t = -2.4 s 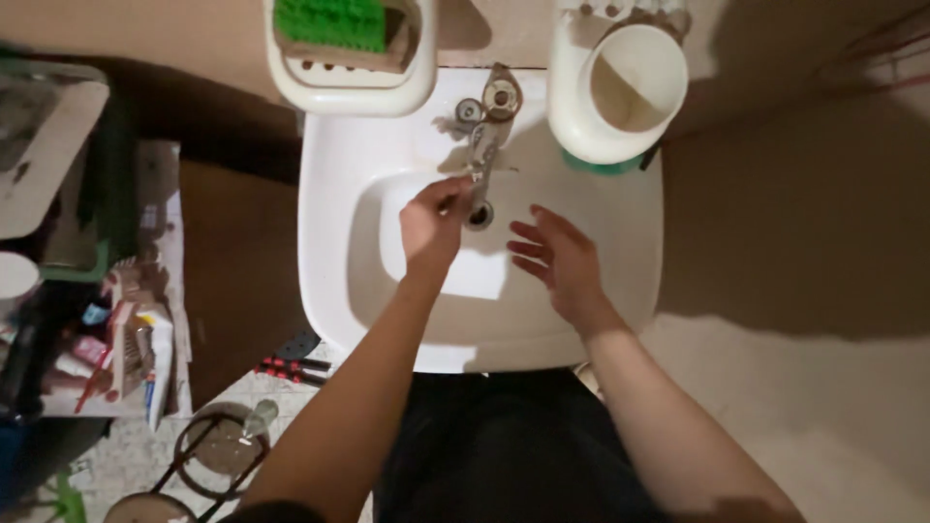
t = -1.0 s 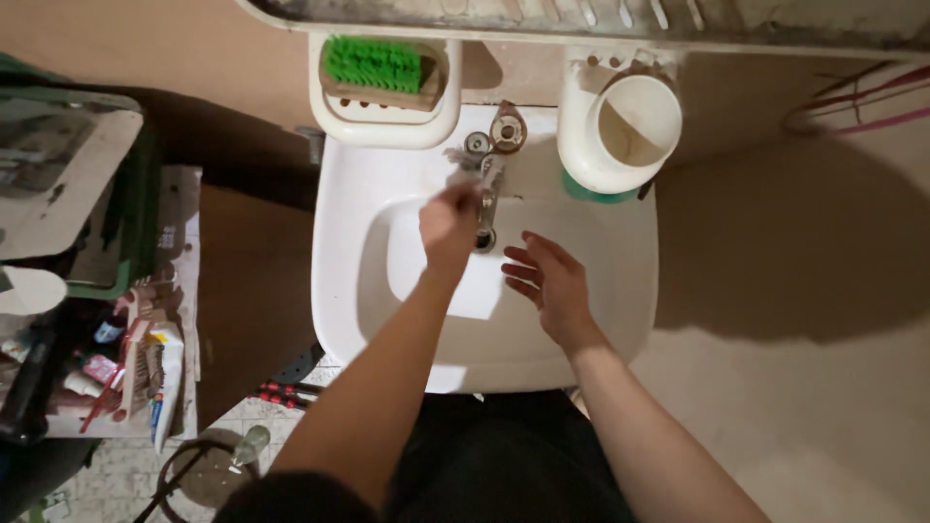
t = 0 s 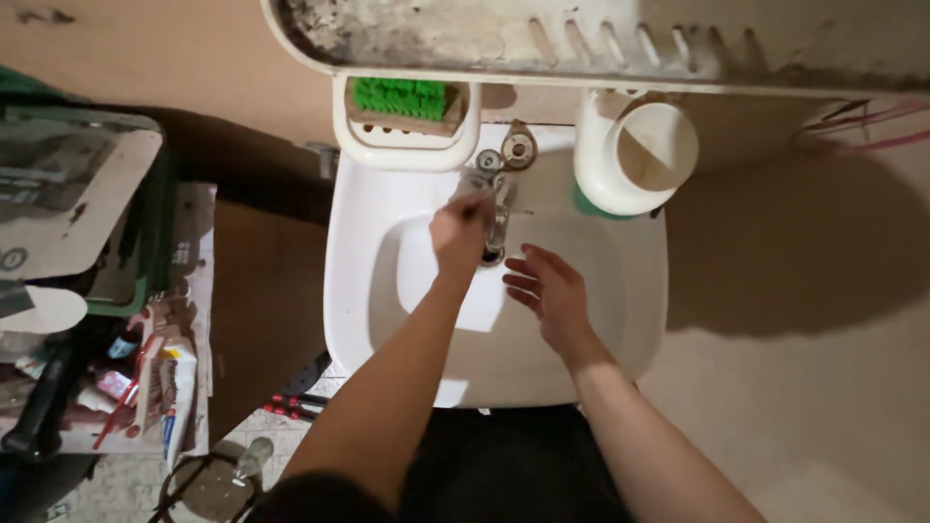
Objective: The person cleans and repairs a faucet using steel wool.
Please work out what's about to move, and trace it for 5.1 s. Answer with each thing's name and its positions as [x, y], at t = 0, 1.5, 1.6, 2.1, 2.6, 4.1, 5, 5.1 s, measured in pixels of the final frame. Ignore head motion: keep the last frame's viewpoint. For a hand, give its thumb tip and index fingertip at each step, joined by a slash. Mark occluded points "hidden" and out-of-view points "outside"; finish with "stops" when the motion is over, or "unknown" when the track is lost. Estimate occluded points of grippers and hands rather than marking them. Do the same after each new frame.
gray steel wool pad: [485, 195] [504, 232] [512, 236] [501, 243] [488, 241] [488, 290] [500, 267] [513, 256]
left hand: [483, 206]/[480, 201] [499, 252]/[485, 241] [498, 254]/[485, 243] [488, 252]/[476, 242] [484, 261]/[475, 240] [451, 266]/[451, 253] [459, 273]/[460, 260] [462, 269]/[463, 256]
right hand: [534, 255]/[522, 249] [522, 232]/[515, 215] [528, 221]/[523, 208] [505, 239]/[505, 227] [500, 230]/[505, 236] [478, 296]/[474, 277] [513, 257]/[503, 244] [512, 254]/[508, 245]

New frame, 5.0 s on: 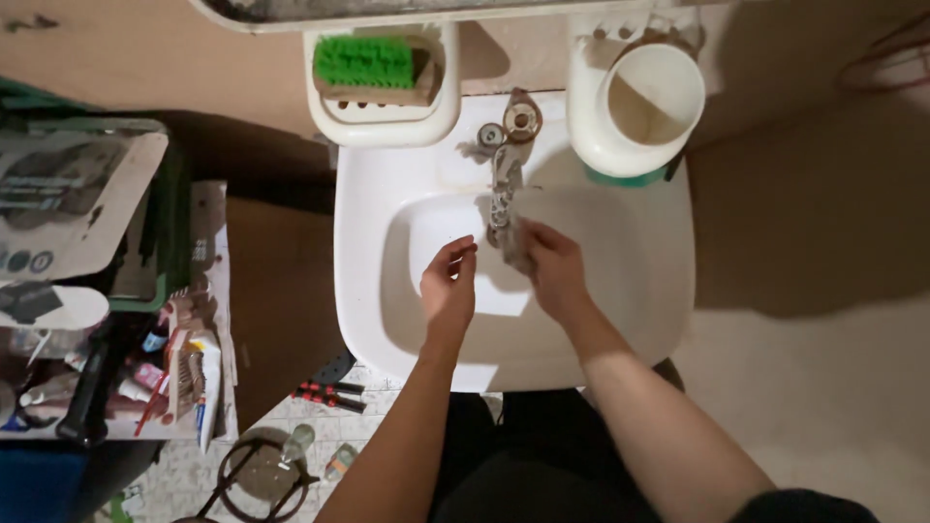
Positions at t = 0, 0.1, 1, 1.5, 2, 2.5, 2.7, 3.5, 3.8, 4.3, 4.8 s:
gray steel wool pad: [516, 244] [529, 232] [503, 172] [498, 164] [510, 154] [514, 182] [500, 215] [502, 200] [499, 218] [502, 200] [493, 209]
left hand: [473, 252]/[474, 239] [476, 248]/[476, 234] [487, 230]/[486, 217] [499, 196]/[498, 194] [503, 196]/[500, 189] [498, 194]/[500, 187] [497, 194]/[498, 185] [494, 194]/[495, 188] [491, 199]/[490, 191] [482, 210]/[478, 199] [476, 218]/[472, 208]
right hand: [529, 233]/[519, 220] [527, 229]/[523, 221] [504, 159]/[509, 152] [503, 158]/[499, 150] [519, 147]/[511, 146] [520, 179]/[518, 181] [510, 196]/[511, 196] [502, 204]/[501, 203] [506, 216]/[501, 217] [502, 190]/[506, 193] [502, 198]/[501, 192]

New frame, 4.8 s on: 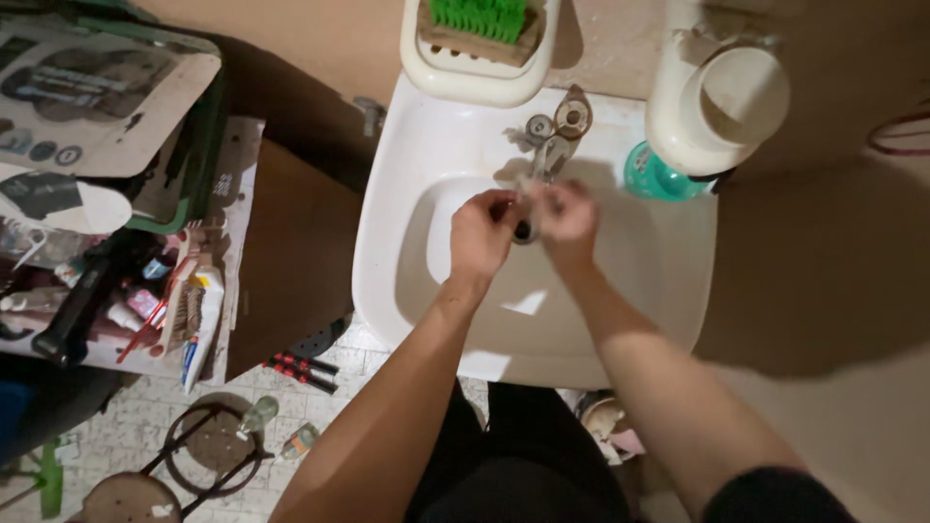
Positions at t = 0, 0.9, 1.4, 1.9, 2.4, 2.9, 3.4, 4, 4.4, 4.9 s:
gray steel wool pad: [527, 203] [529, 203] [556, 197] [549, 214] [527, 243] [513, 178] [527, 185] [539, 247] [579, 232] [584, 184]
left hand: [516, 204]/[513, 195] [523, 192]/[520, 183] [504, 220]/[501, 211] [498, 218]/[498, 209] [525, 241]/[521, 212] [504, 185]/[496, 167] [516, 188]/[523, 171] [531, 251]/[539, 228] [533, 234]/[528, 234] [547, 216]/[529, 222]
right hand: [539, 194]/[539, 188] [540, 195]/[543, 192] [569, 177]/[562, 183] [556, 210]/[548, 204] [536, 240]/[533, 232] [565, 267]/[565, 249] [571, 276]/[570, 258] [555, 255]/[546, 244] [584, 230]/[584, 231] [583, 195]/[589, 190]

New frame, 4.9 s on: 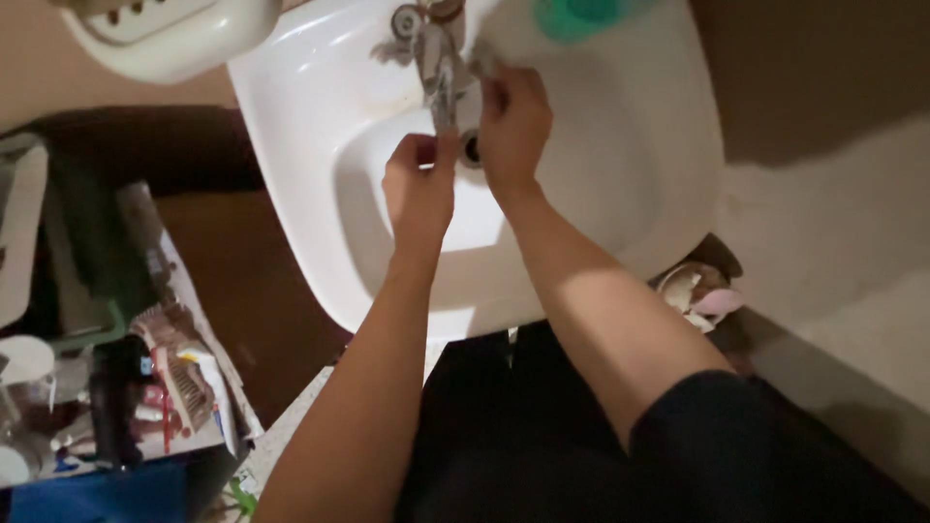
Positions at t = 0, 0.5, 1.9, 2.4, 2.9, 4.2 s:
gray steel wool pad: [484, 67] [474, 77] [492, 74] [489, 68] [475, 98] [474, 91]
right hand: [490, 80]/[493, 70] [481, 92]/[487, 89] [496, 87]/[501, 85] [485, 79]/[497, 82] [476, 103]/[481, 90] [476, 93]/[487, 92]

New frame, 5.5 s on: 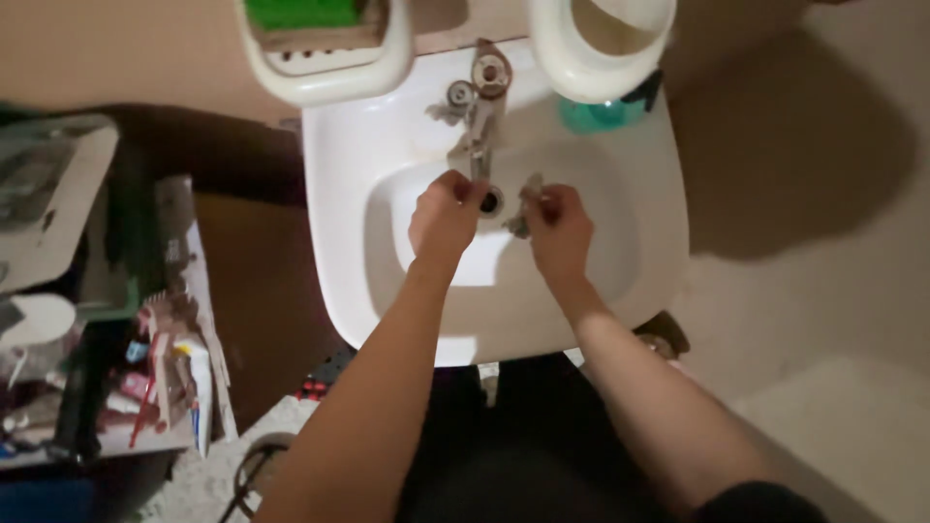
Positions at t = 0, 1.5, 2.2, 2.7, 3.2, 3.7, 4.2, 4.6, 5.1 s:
gray steel wool pad: [526, 205] [483, 149] [485, 167] [491, 187] [478, 166] [464, 181] [474, 177] [482, 228] [445, 162]
left hand: [485, 184]/[470, 196] [472, 203]/[462, 211] [447, 215]/[437, 213] [460, 208]/[450, 208] [458, 208]/[449, 208] [460, 219]/[454, 217] [472, 223]/[466, 214] [490, 248]/[473, 206] [444, 172]/[441, 158]
right hand: [527, 200]/[539, 195] [491, 160]/[490, 151] [488, 172]/[487, 167] [495, 176]/[489, 171] [485, 156]/[484, 157] [477, 183]/[474, 178] [482, 165]/[470, 154] [491, 227]/[485, 215] [519, 214]/[512, 195]

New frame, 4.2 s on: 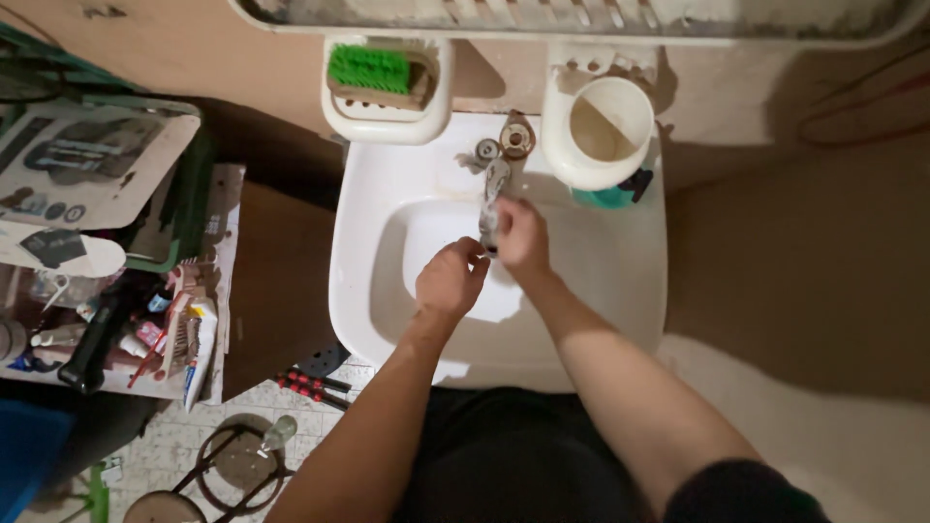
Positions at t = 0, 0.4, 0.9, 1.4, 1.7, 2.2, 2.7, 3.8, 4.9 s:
gray steel wool pad: [493, 222] [491, 267] [470, 204] [471, 184] [467, 189] [469, 198] [482, 224] [420, 236] [374, 196]
left hand: [483, 261]/[479, 253] [493, 286]/[486, 247] [468, 213]/[467, 200] [472, 192]/[471, 188] [462, 201]/[465, 197] [459, 186]/[469, 189] [480, 223]/[481, 227] [417, 291]/[412, 274] [404, 280]/[405, 267]
right hand: [501, 214]/[493, 203] [498, 267]/[496, 256] [524, 262]/[521, 244] [561, 271]/[560, 254] [564, 273]/[561, 258] [569, 282]/[564, 268] [570, 287]/[564, 277] [425, 244]/[425, 227] [382, 193]/[364, 186]

